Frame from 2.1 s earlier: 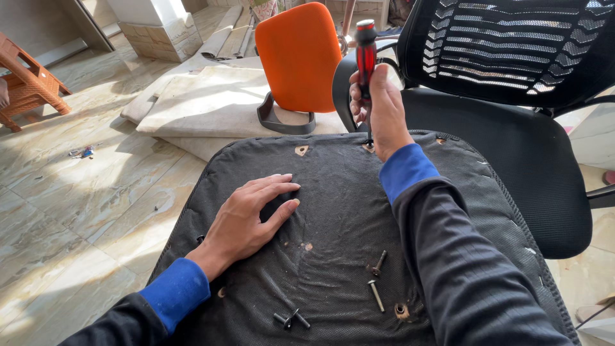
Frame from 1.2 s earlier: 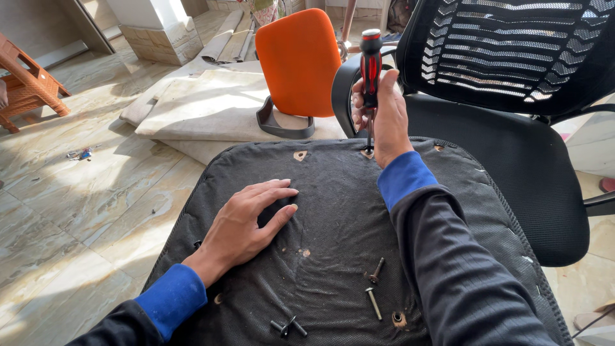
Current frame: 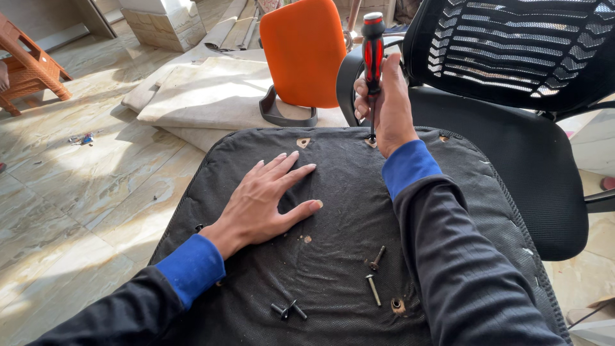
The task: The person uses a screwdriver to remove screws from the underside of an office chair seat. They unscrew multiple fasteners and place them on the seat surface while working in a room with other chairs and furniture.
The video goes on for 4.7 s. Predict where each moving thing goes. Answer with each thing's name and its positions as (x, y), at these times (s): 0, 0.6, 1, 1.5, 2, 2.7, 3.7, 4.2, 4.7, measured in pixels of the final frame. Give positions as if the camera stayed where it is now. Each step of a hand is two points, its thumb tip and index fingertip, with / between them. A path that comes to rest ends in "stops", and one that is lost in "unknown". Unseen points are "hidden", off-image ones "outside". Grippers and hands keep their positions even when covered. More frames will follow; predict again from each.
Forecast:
red and black screwdriver: (373, 67) (373, 70) (386, 68) (384, 66) (387, 68) (387, 66) (389, 64) (387, 64) (400, 65)
right hand: (399, 56)/(370, 76) (396, 58)/(361, 74) (413, 58)/(373, 76) (401, 59)/(379, 73) (413, 56)/(375, 77) (414, 58)/(374, 79) (412, 59)/(378, 74) (411, 59)/(373, 74) (427, 58)/(386, 70)

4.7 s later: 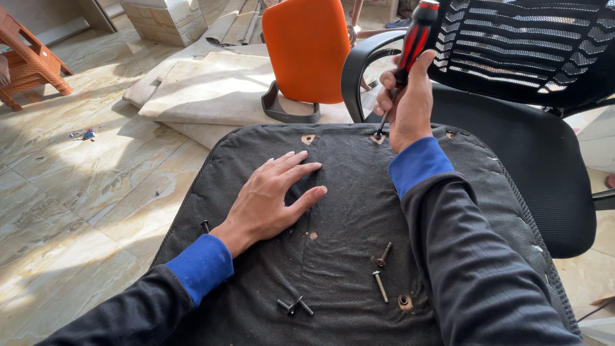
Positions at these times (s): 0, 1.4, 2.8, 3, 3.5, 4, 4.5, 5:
red and black screwdriver: (408, 58) (383, 58) (385, 56) (391, 57) (384, 54) (378, 60) (372, 69) (375, 68)
right hand: (437, 51)/(394, 63) (405, 48)/(370, 68) (411, 51)/(377, 67) (420, 52)/(378, 70) (401, 54)/(374, 66) (404, 53)/(362, 73) (397, 50)/(359, 77) (399, 54)/(366, 74)

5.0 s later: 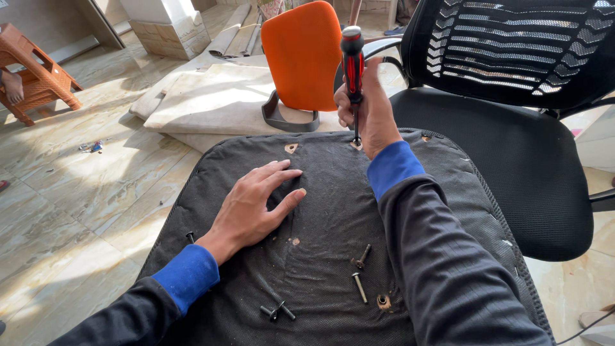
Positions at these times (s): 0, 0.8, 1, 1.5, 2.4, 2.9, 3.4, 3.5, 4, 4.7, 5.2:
red and black screwdriver: (354, 78) (368, 69) (376, 67) (371, 67) (380, 64) (367, 69) (368, 69) (370, 70) (372, 65) (382, 68) (379, 66)
small dark screw: (357, 143) (358, 143) (357, 143) (357, 142) (355, 144) (356, 144) (356, 145) (356, 144) (360, 146) (367, 148) (369, 150)
right hand: (375, 64)/(347, 83) (389, 65)/(359, 79) (394, 63)/(361, 79) (394, 61)/(351, 78) (382, 59)/(373, 63) (386, 61)/(364, 70) (390, 59)/(359, 73) (398, 58)/(358, 73) (391, 58)/(368, 68) (411, 51)/(373, 69) (398, 56)/(372, 68)

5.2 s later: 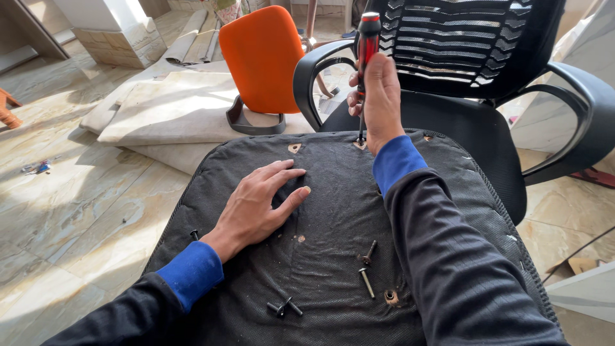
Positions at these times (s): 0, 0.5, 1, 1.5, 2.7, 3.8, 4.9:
red and black screwdriver: (366, 65) (369, 63) (377, 64) (373, 62) (356, 69) (371, 64) (371, 108)
right hand: (385, 55)/(358, 67) (390, 54)/(357, 69) (391, 59)/(364, 66) (394, 59)/(362, 72) (383, 61)/(347, 73) (396, 59)/(359, 71) (353, 123)/(369, 126)

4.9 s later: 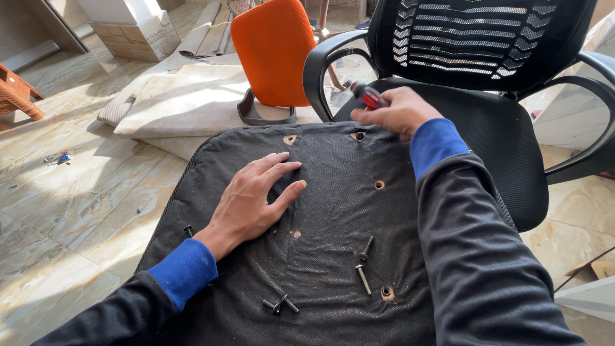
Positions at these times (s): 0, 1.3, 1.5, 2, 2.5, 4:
red and black screwdriver: (375, 100) (377, 143) (388, 145) (401, 146) (397, 146) (417, 92)
small metal screw: hidden (367, 169) (379, 173) (387, 175) (386, 176) (378, 179)
right hand: (355, 116)/(372, 119) (369, 160)/(374, 164) (379, 164)/(386, 171) (384, 166)/(394, 173) (380, 157)/(393, 167) (408, 96)/(417, 76)

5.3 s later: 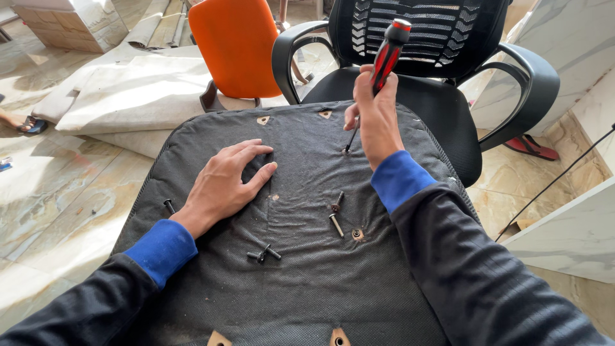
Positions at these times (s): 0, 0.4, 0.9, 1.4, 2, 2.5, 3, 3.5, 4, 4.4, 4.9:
red and black screwdriver: (381, 73) (385, 76) (380, 77) (379, 76) (374, 70) (379, 71) (367, 74) (363, 73) (355, 74) (351, 72) (372, 73)
right hand: (365, 77)/(363, 70) (372, 70)/(369, 74) (360, 73)/(365, 75) (367, 71)/(359, 72) (377, 74)/(361, 69) (381, 72)/(363, 72) (351, 73)/(354, 67) (348, 76)/(361, 67) (340, 77)/(351, 72) (342, 80)/(349, 71) (356, 72)/(354, 78)

